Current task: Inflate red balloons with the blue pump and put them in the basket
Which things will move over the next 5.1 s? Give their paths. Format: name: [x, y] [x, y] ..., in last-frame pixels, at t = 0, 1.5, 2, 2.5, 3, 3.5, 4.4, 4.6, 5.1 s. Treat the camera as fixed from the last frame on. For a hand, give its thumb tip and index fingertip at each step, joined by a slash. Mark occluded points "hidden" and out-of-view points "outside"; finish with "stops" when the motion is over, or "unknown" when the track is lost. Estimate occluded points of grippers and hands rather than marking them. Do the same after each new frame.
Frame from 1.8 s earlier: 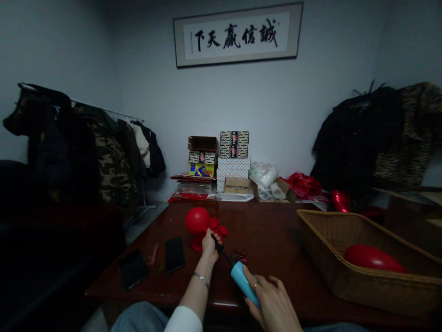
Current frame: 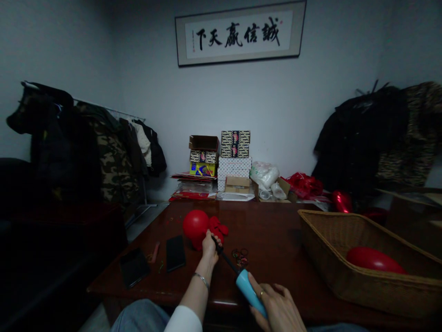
red balloon: [195, 225] [202, 226] [199, 225] [195, 223] [203, 224] [204, 221] [192, 225] [195, 221] [203, 221]
blue hand pump: [243, 280] [239, 272] [235, 271] [248, 285] [233, 264] [231, 262] [245, 281] [246, 279] [232, 261]
left hand: [209, 228]/[212, 235] [215, 231]/[219, 238] [213, 232]/[215, 238] [207, 228]/[210, 232] [215, 231]/[218, 238] [217, 231]/[218, 234] [205, 223]/[210, 231] [203, 224]/[211, 231] [212, 228]/[218, 235]
right hand: [258, 308]/[248, 277] [252, 294]/[244, 266] [249, 295]/[240, 267] unknown

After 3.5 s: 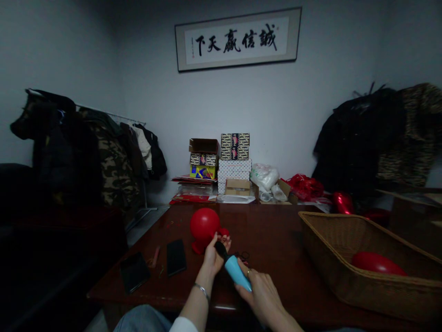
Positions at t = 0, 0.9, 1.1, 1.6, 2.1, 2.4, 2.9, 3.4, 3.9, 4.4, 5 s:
red balloon: [205, 224] [193, 228] [196, 224] [204, 225] [193, 226] [196, 226] [204, 224] [196, 225] [198, 225] [205, 228] [200, 224]
blue hand pump: [232, 266] [246, 285] [247, 283] [233, 264] [245, 290] [244, 286] [232, 263] [246, 287] [243, 279] [234, 266] [248, 281]
left hand: [218, 234]/[219, 237] [205, 226]/[211, 234] [204, 228]/[212, 234] [213, 231]/[219, 238] [205, 230]/[210, 235] [207, 230]/[212, 235] [213, 231]/[218, 237] [207, 228]/[212, 234] [210, 229]/[216, 237] [217, 232]/[223, 241] [213, 226]/[217, 232]
right hand: [242, 285]/[239, 260] [262, 313]/[251, 281] [262, 312]/[251, 281] [245, 285]/[238, 260] [262, 317]/[251, 286] [261, 312]/[250, 281] [244, 282]/[236, 259] [262, 314]/[251, 283] [258, 302]/[248, 273] [247, 285]/[239, 261] [265, 308]/[254, 279]

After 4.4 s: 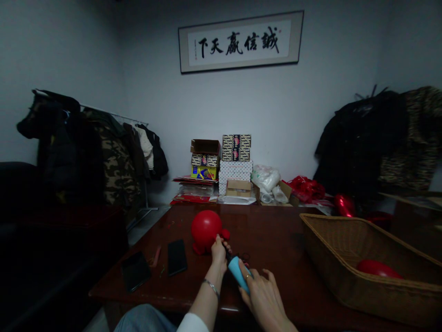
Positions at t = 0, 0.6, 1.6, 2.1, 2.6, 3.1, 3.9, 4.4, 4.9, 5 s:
red balloon: [207, 228] [201, 224] [200, 225] [199, 225] [208, 224] [202, 227] [202, 225] [199, 224] [197, 223] [202, 223]
blue hand pump: [235, 267] [249, 281] [236, 261] [247, 276] [242, 267] [239, 269] [242, 269] [238, 264] [249, 283] [249, 281]
left hand: [218, 232]/[224, 241] [214, 226]/[218, 233] unknown
right hand: [248, 286]/[240, 261] [265, 308]/[255, 280] [249, 280]/[241, 256] [262, 302]/[253, 273] [257, 288]/[247, 262] [253, 293]/[243, 264] [257, 290]/[246, 264] [252, 287]/[244, 261] [267, 312]/[255, 279] [265, 307]/[254, 277]

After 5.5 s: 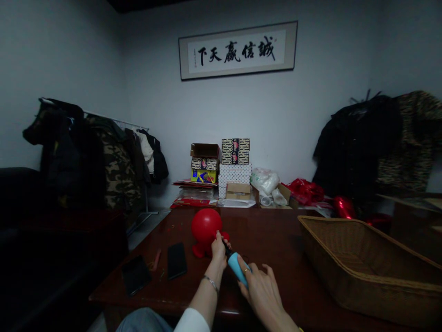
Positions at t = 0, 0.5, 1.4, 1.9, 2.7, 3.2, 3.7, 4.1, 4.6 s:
red balloon: [207, 227] [196, 228] [205, 229] [196, 229] [205, 229] [200, 227] [199, 224] [203, 229] [204, 230]
blue hand pump: [234, 262] [241, 280] [233, 264] [245, 286] [233, 265] [246, 282] [244, 280] [234, 263] [242, 280]
left hand: [219, 228]/[223, 238] [209, 228]/[213, 236] [217, 229]/[221, 239] [210, 230]/[213, 235] [219, 230]/[222, 239] [214, 230]/[217, 236] [213, 229]/[217, 237] [218, 231]/[222, 239] unknown
right hand: [247, 281]/[239, 258] [258, 308]/[246, 276] [245, 284]/[238, 259] [265, 315]/[251, 283] [246, 284]/[238, 259] [261, 309]/[251, 278] [260, 306]/[249, 275] [246, 282]/[238, 258] [258, 306]/[248, 276]

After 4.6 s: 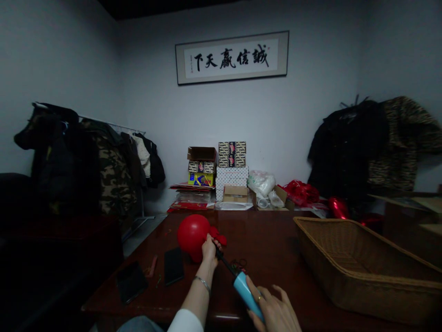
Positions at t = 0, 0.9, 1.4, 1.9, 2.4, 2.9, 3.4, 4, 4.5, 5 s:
blue hand pump: [240, 283] [233, 268] [248, 292] [240, 280] [236, 275] [249, 293] [236, 269] [244, 286] [240, 278] [231, 267]
right hand: [256, 309]/[246, 279] [246, 288]/[238, 263] [264, 320]/[253, 288] [255, 300]/[243, 273] [249, 299]/[241, 271] [266, 321]/[254, 291] [249, 289]/[240, 265] [261, 314]/[249, 281] [254, 301]/[245, 272] [242, 287]/[236, 262]

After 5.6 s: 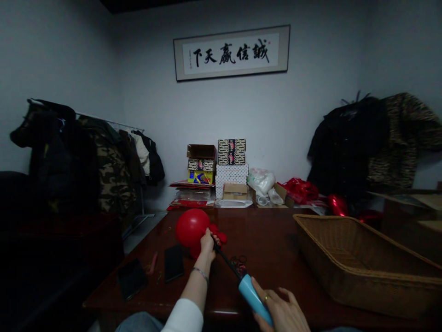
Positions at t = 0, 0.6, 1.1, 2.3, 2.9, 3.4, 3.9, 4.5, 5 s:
red balloon: [193, 228] [203, 230] [199, 230] [202, 230] [197, 231] [196, 229] [199, 231] [197, 230] [200, 233]
blue hand pump: [246, 286] [232, 263] [236, 275] [233, 266] [246, 285] [243, 278] [234, 267] [245, 279] [236, 264]
left hand: [209, 227]/[212, 233] [218, 230]/[221, 238] [213, 230]/[216, 237] [217, 233]/[221, 240] [214, 230]/[217, 238] [215, 230]/[220, 238] [216, 233]/[220, 241] [214, 229]/[218, 237] [218, 232]/[223, 240]
right hand: [263, 313]/[250, 283] [243, 281]/[237, 258] [250, 299]/[242, 272] [244, 287]/[239, 262] [263, 312]/[250, 280] [256, 302]/[247, 274] [246, 286]/[238, 262] [259, 303]/[250, 274] [248, 283]/[241, 259]

